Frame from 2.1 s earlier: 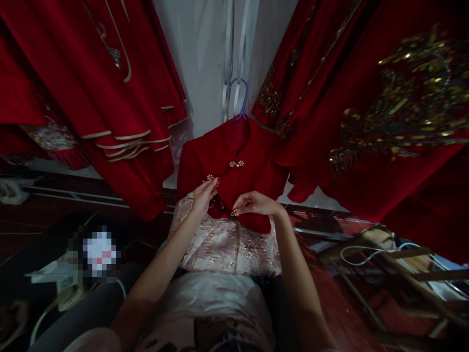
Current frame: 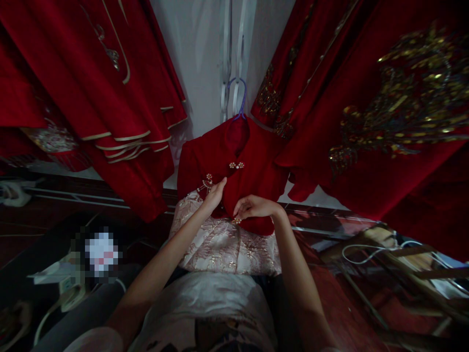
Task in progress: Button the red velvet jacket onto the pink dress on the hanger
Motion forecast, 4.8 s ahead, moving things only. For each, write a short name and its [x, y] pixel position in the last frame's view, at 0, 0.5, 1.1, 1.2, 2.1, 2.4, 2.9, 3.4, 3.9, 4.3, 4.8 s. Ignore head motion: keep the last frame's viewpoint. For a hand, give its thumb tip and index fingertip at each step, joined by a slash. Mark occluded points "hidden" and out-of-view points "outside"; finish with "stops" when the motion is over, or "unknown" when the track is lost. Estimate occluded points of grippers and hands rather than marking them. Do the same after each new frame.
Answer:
red velvet jacket: [234, 171] [239, 174] [241, 178] [241, 179] [240, 175] [240, 176] [240, 176] [240, 176] [241, 172] [247, 159] [238, 138]
left hand: [228, 180]/[231, 186] [243, 166]/[240, 164] [248, 168]/[248, 164] [249, 171]/[248, 166] [232, 167]/[234, 165] [240, 171]/[240, 167] [239, 166]/[238, 165] [241, 168]/[240, 166] [239, 169]/[236, 168] [223, 166]/[218, 153] [191, 156]/[192, 137]
right hand: [239, 219]/[233, 217] [245, 219]/[241, 216] [246, 219]/[242, 217] [246, 220]/[242, 217] [248, 219]/[243, 215] [246, 220]/[242, 216] [245, 219]/[241, 213] [243, 216]/[239, 211] [237, 188]/[235, 182] [225, 185]/[250, 172] [265, 157]/[280, 147]

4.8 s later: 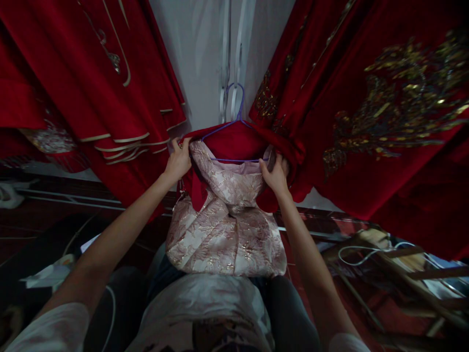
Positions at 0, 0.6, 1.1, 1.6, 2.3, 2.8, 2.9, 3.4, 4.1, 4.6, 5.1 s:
red velvet jacket: [236, 142] [234, 144] [235, 154] [194, 186] [195, 193] stops
left hand: [190, 158]/[191, 140] [188, 152]/[195, 140] [185, 154]/[193, 158] [193, 142]/[196, 144] [188, 150]/[189, 149] [223, 172]/[222, 174] [233, 176]/[231, 178] [231, 185]/[230, 185] [233, 186]/[231, 186] [196, 151]/[199, 156] [176, 155]/[180, 159]
right hand: [262, 161]/[277, 151] [267, 148]/[278, 145] [277, 141]/[282, 155] [279, 169]/[282, 166] [301, 150]/[298, 151] [293, 170]/[289, 172] [291, 170]/[288, 171] [309, 170]/[305, 170] [297, 157]/[295, 158] [273, 148]/[272, 154] [275, 145]/[278, 153]

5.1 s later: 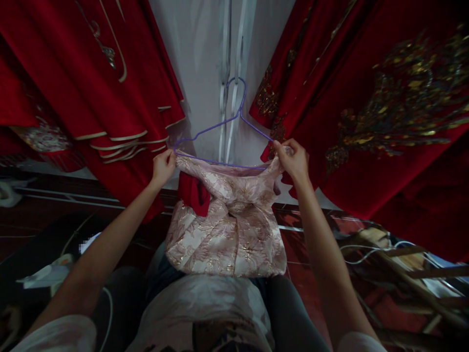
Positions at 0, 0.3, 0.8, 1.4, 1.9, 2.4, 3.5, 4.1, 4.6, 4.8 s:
red velvet jacket: [194, 193] [194, 193] [194, 193] [194, 193] [194, 193] [194, 189] [191, 183] [203, 171] [206, 162] [206, 161]
left hand: [175, 153]/[179, 157] [172, 155]/[176, 157] [174, 153]/[178, 155] [176, 149]/[179, 151] [195, 143]/[197, 139] [190, 173]/[188, 172] [185, 154]/[182, 158] [232, 118]/[230, 127] [224, 131]/[223, 140] [223, 134]/[223, 140]
right hand: [276, 143]/[280, 151] [277, 142]/[281, 149] [277, 141]/[282, 149] [278, 141]/[283, 149] [266, 142]/[268, 141] [267, 140]/[266, 142] [273, 135]/[268, 145] [269, 134]/[269, 148] [239, 148]/[236, 157] [237, 151]/[239, 157]

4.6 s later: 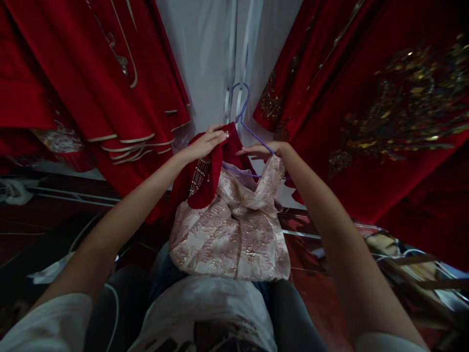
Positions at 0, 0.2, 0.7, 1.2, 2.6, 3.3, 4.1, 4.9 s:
red velvet jacket: [211, 164] [211, 164] [233, 152] [236, 154] [236, 156] [234, 155] [235, 164] [235, 168]
left hand: [229, 134]/[228, 143] [227, 137]/[228, 143] [225, 143]/[222, 144] [223, 147]/[220, 147] [223, 150]/[220, 151] [227, 170]/[224, 170] [232, 178]/[230, 174] [228, 177]/[227, 174]
right hand: [243, 151]/[239, 160] [241, 154]/[243, 159] [271, 140]/[274, 133] [307, 157]/[308, 150] [302, 154]/[305, 151] [267, 163]/[277, 173] [235, 174]/[242, 170] [237, 178]/[236, 174]

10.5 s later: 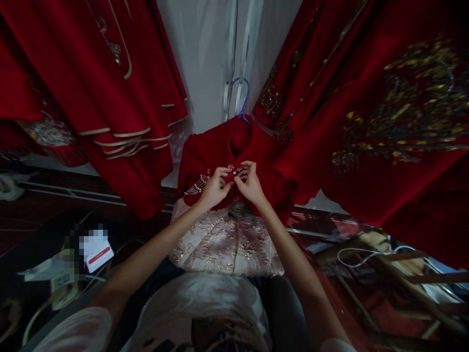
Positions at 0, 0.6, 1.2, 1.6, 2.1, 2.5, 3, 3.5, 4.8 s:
left hand: [231, 183]/[231, 172] [226, 182]/[228, 180] [237, 183]/[239, 177] [229, 186]/[232, 185] [234, 199]/[237, 196] [222, 189]/[221, 186] [218, 192]/[213, 188] [211, 186]/[206, 183] [213, 178]/[213, 175]
right hand: [236, 176]/[242, 166] [242, 182]/[243, 177] [232, 194]/[234, 188] [239, 184]/[241, 177] [241, 184]/[247, 178] [218, 197]/[224, 188] [222, 199]/[227, 192] [221, 195]/[228, 190] [218, 175]/[218, 173]

